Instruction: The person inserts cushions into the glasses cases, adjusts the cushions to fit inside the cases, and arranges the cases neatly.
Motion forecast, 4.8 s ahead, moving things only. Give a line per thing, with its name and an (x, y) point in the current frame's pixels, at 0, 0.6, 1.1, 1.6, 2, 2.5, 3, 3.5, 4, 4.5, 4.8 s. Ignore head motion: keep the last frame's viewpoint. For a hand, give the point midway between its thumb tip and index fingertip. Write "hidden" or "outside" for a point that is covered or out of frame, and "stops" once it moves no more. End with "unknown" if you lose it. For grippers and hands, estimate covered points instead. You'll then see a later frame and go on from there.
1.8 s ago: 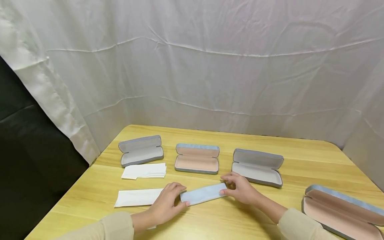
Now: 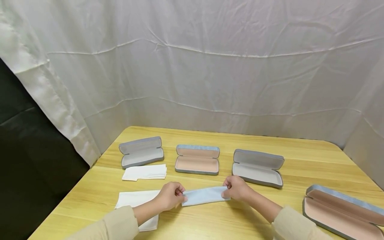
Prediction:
light blue folded cloth: (205, 195) (201, 181) (199, 169) (198, 163) (197, 164) (197, 164) (197, 165) (199, 168) stops
left hand: (187, 197) (181, 181) (180, 167) (180, 160) (181, 161) (181, 161) (182, 161) (179, 158) (181, 157) stops
right hand: (224, 193) (223, 180) (220, 169) (218, 164) (217, 164) (216, 164) (216, 165) (222, 156) (217, 144) (214, 145) (211, 147)

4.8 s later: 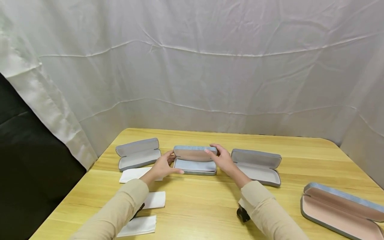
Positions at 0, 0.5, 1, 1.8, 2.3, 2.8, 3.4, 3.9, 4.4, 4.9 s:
blue glasses case with pink lining: (196, 161) (195, 161) (196, 164) (196, 165) (195, 166) stops
right hand: (208, 147) (208, 148) (208, 150) (208, 154) (207, 156) unknown

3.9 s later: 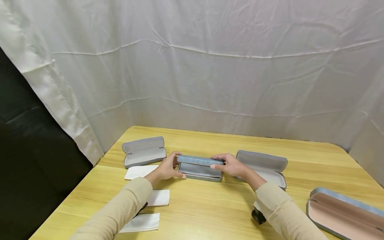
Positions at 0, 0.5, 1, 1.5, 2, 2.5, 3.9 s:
left hand: (185, 165) (186, 165) (186, 166) (187, 166) (187, 166) (182, 163) (146, 184)
right hand: (212, 161) (211, 166) (211, 168) (210, 169) (210, 169) (206, 170) (168, 188)

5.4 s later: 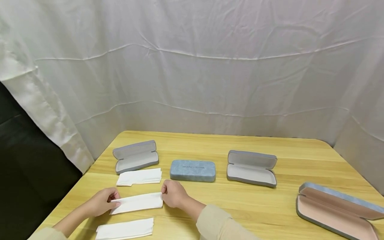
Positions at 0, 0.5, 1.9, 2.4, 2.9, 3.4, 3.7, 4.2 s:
white folded cloth: (137, 203) (142, 196) (157, 187) (169, 186) (184, 182) (201, 181) (210, 178) (226, 175)
left hand: (120, 203) (126, 196) (140, 189) (151, 186) (165, 181) (182, 179) (190, 176) (207, 172)
right hand: (164, 195) (166, 186) (180, 179) (192, 179) (205, 177) (223, 176) (233, 175) (249, 172)

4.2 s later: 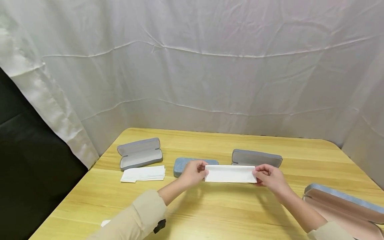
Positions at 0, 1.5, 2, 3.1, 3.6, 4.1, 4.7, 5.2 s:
white folded cloth: (230, 174) (255, 167) (257, 169) (258, 174) (256, 180) stops
gray glasses case: (257, 163) (257, 163) (257, 163) (257, 163) (257, 163) (256, 168) (257, 168) (256, 172)
left hand: (210, 170) (235, 163) (236, 164) (236, 164) (236, 160) (242, 167) (240, 168) (240, 171)
right hand: (253, 172) (279, 169) (279, 173) (282, 173) (283, 154) (279, 153) (277, 157) (278, 158)

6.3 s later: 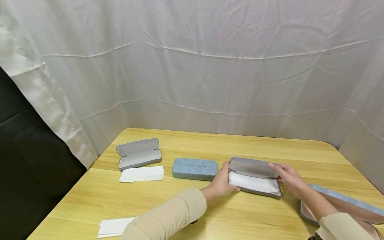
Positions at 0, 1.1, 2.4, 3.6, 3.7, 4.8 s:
gray glasses case: (256, 177) (255, 185) stops
left hand: (237, 174) (235, 178) (236, 181) stops
right hand: (275, 164) (267, 173) (265, 178) (264, 186) stops

